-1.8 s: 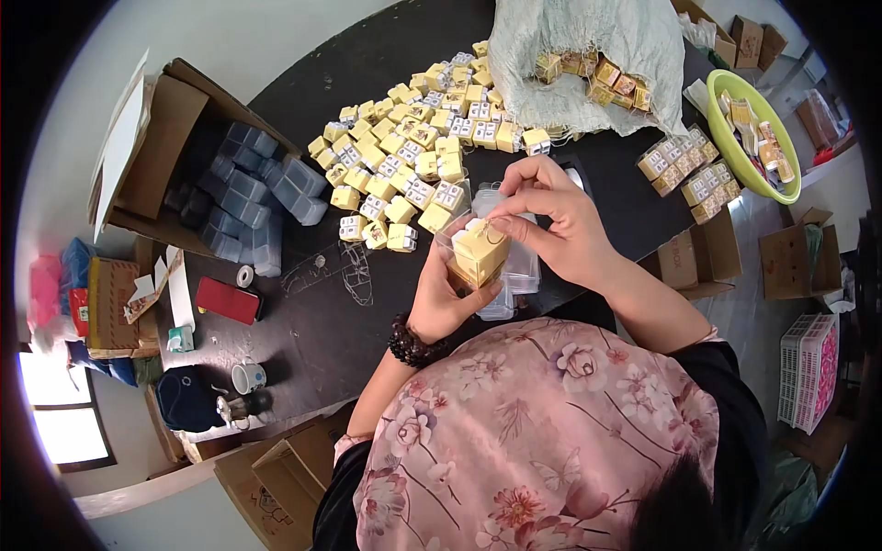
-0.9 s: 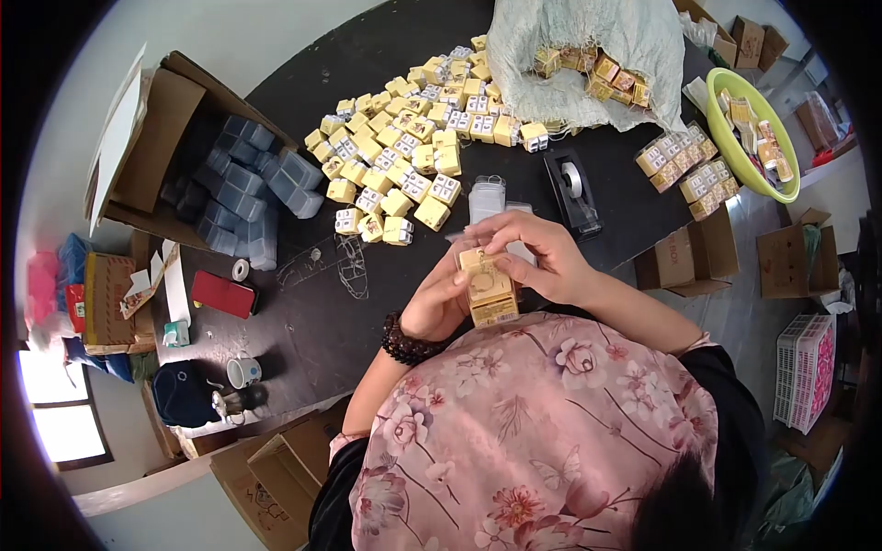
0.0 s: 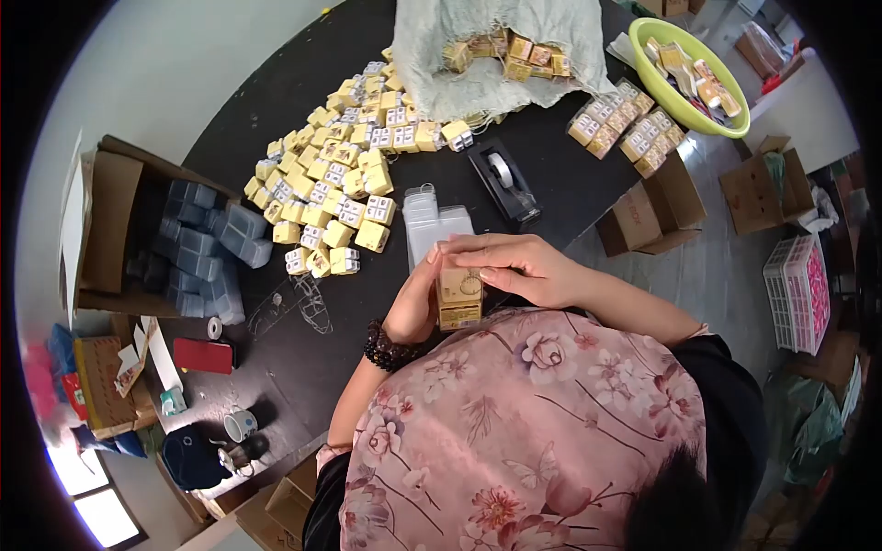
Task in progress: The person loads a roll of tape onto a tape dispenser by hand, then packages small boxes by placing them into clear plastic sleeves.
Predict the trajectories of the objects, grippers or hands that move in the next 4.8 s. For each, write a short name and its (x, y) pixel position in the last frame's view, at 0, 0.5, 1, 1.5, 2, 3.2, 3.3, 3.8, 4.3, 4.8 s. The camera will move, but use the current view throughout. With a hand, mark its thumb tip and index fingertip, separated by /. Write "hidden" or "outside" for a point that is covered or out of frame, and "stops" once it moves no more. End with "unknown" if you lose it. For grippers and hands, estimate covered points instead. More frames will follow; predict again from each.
clear plastic package with yellow boxes: (460, 289) (503, 248) (508, 232) (507, 249) (509, 246) (493, 236) (495, 236) (610, 177) (639, 177) (639, 177)
clear plastic sleeve: hidden hidden hidden hidden hidden hidden hidden (467, 255) (445, 240) (429, 276)
left hand: (433, 249)/(474, 249) (494, 202)/(519, 216) (520, 225)/(501, 188) (492, 209)/(515, 210) (493, 200)/(525, 220) (458, 207)/(511, 210) (457, 205)/(507, 205) (462, 232)/(427, 198) (419, 266)/(400, 244) (429, 282)/(404, 261)
right hand: (487, 272)/(461, 268) (541, 201)/(537, 204) (553, 228)/(550, 231) (531, 226)/(542, 238) (537, 225)/(535, 231) (521, 260)/(540, 273) (530, 259)/(537, 259) (611, 194)/(633, 174) (498, 232)/(494, 211) (450, 273)/(451, 270)

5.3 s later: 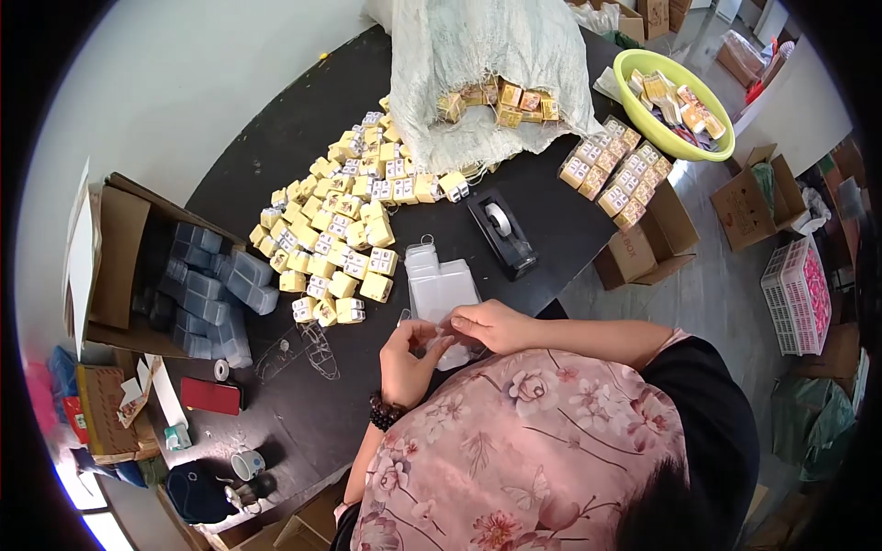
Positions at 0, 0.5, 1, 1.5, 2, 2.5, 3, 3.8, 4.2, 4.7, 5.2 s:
clear plastic sleeve: (444, 337) (471, 335) (483, 344) (424, 291) (398, 304) (387, 312) (431, 299) (426, 319) (429, 327) (392, 361) (386, 372)
small gold printed box: (549, 109) (549, 109) (544, 101) (508, 106) (425, 280) (408, 292) (410, 279) (406, 332) (410, 336) (356, 360) (371, 409)
left hand: (447, 341)/(432, 335) (456, 360)/(450, 348) (465, 381)/(481, 373) (408, 338)/(398, 301) (413, 337)/(397, 299) (413, 342)/(395, 301) (418, 388)/(426, 374) (429, 337)/(392, 309) (422, 341)/(408, 306) (363, 363)/(355, 346) (394, 420)/(377, 379)
right hand: (449, 323)/(448, 333) (470, 349)/(465, 328) (548, 107)/(542, 94) (513, 120)/(516, 88) (447, 294)/(430, 253) (439, 300)/(430, 259) (440, 288)/(444, 235) (430, 314)/(417, 301) (446, 310)/(426, 312) (449, 189)/(434, 177) (447, 195)/(443, 170)

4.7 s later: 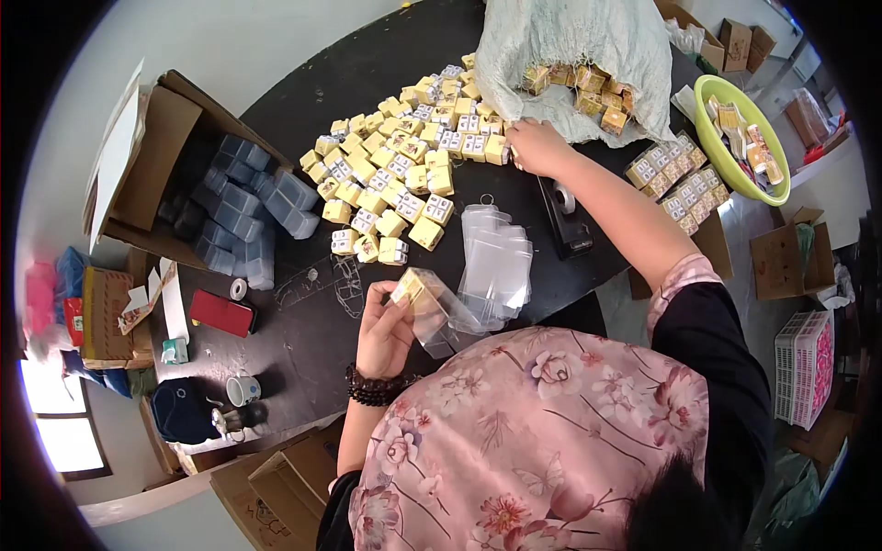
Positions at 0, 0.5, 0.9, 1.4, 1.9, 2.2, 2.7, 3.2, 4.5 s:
clear plastic sleeve: (434, 309) (424, 319) (437, 252) (462, 258) (472, 269) (483, 277) (493, 289) (500, 296) (562, 282)
small gold printed box: (413, 293) (415, 350) (432, 263) (450, 274) (466, 287) (477, 292) (502, 309) (505, 317) (559, 301)
small yellow cube with white keys: (517, 150) (515, 148) (484, 229) (467, 255) (476, 265) (486, 274) (487, 277) (497, 284) (567, 273)
left hand: (405, 303)/(400, 284) (424, 369)/(415, 324) (447, 265)/(419, 219) (471, 271)/(442, 231) (500, 287)/(464, 235) (510, 298)/(481, 243) (470, 269)/(508, 249) (484, 283)/(505, 254) (565, 248)/(566, 239)
right hand: (521, 155)/(508, 141) (520, 160)/(521, 136) (494, 212)/(484, 211) (493, 257)/(499, 246) (498, 260)/(496, 252) (505, 268)/(499, 259) (504, 290)/(495, 256) (512, 274)/(520, 260) (586, 231)/(583, 236)

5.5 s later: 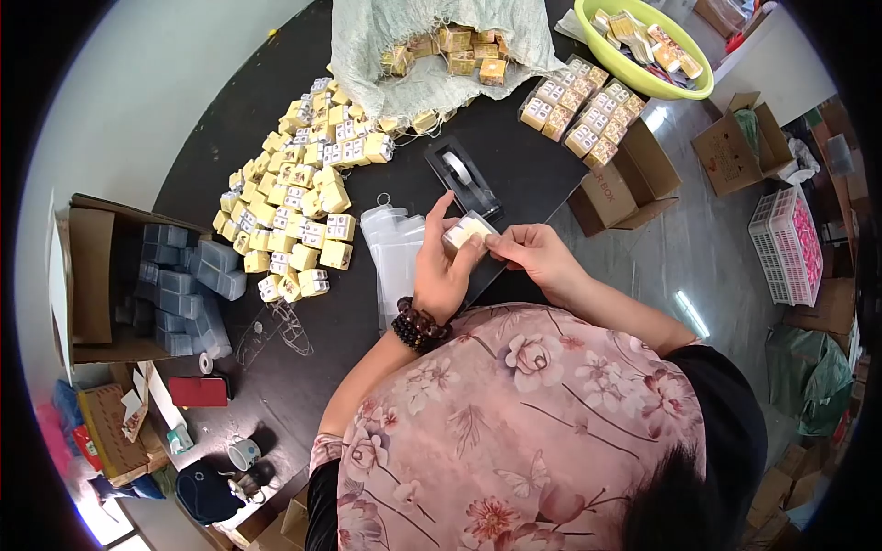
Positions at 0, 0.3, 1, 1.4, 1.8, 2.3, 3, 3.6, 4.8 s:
clear plastic sleeve: (469, 238) (473, 253) (459, 238) (451, 232) (448, 245) (485, 250) (582, 58) stops
small gold printed box: (479, 273) (478, 272) (471, 253) (468, 249) (461, 261) (499, 273) (570, 130) (596, 70) (596, 70)
small yellow cube with white keys: (467, 233) (470, 242) (452, 226) (440, 222) (437, 234) (476, 238) (579, 57) stops
clear plastic sleeve: hidden hidden hidden hidden hidden (400, 249) (372, 248) (391, 291) (396, 286)
left hand: (475, 238)/(451, 196) (453, 219)/(475, 213) (429, 208)/(474, 211) (397, 207)/(449, 200) (413, 215)/(458, 215) (427, 218)/(433, 216) (363, 275)/(338, 254) (392, 307)/(362, 291) (381, 325)/(387, 290)
right hand: (488, 241)/(495, 258) (499, 216)/(509, 222) (500, 231)/(504, 234) (479, 248)/(486, 259) (482, 261)/(492, 256) (491, 247)/(488, 229) (584, 68)/(586, 48) (420, 282)/(421, 282) (496, 84)/(494, 63)

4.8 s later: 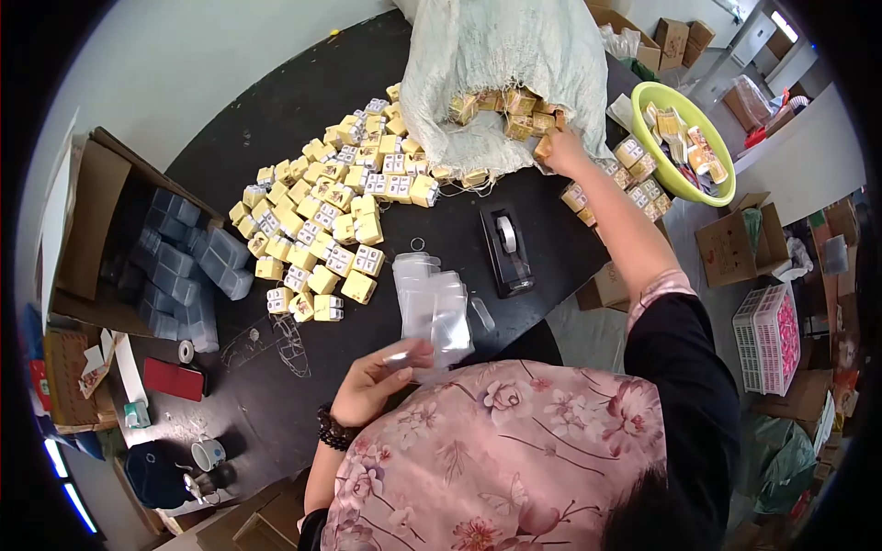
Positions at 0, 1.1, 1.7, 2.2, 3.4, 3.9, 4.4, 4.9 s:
clear plastic sleeve: (434, 342) (363, 281) (383, 285) (395, 301) (409, 326) (415, 330) (415, 338) (409, 369)
small gold printed box: (546, 149) (426, 318) (425, 375) (438, 278) (407, 311) (418, 326) (415, 330) (381, 365)
left hand: (410, 375)/(421, 342) (419, 337)/(355, 268) (399, 325)/(375, 275) (396, 324)/(397, 293) (412, 339)/(386, 295) (419, 340)/(387, 304) (411, 340)/(400, 312) (375, 367)/(372, 335)
right hand: (547, 157)/(548, 136) (429, 359)/(427, 313) (435, 377)/(408, 332) (447, 281)/(431, 249) (427, 322)/(415, 287) (427, 313)/(421, 297) (442, 311)/(415, 312) (424, 199)/(413, 181)

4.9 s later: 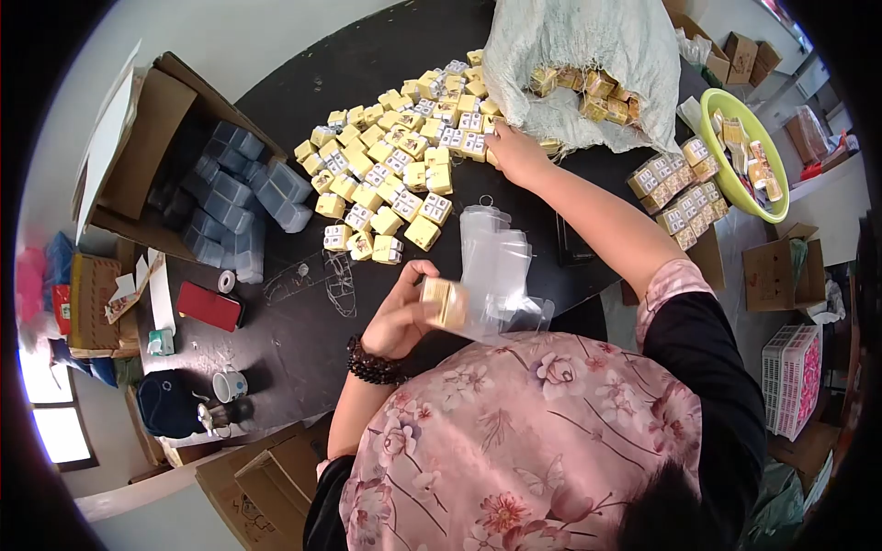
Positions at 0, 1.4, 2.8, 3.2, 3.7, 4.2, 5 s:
clear plastic sleeve: (471, 311) (475, 262) (499, 295) (501, 298) (546, 289) (563, 284) (566, 284)
small gold printed box: (444, 303) (465, 284) (502, 321) (500, 326) (543, 310) (560, 301) (562, 305)
small yellow cube with white keys: (493, 149) (484, 258) (500, 283) (506, 288) (555, 277) (575, 274) (581, 274)
left hand: (436, 304)/(438, 273) (495, 292)/(467, 230) (496, 298)/(508, 250) (504, 318)/(508, 262) (536, 246)/(562, 247) (563, 245)/(579, 250) (567, 254)/(577, 238)
right hand: (499, 159)/(490, 140) (519, 267)/(507, 257) (508, 269)/(523, 269) (517, 270)/(504, 266) (603, 241)/(604, 233) (585, 268)/(582, 272) (574, 292)/(589, 305)

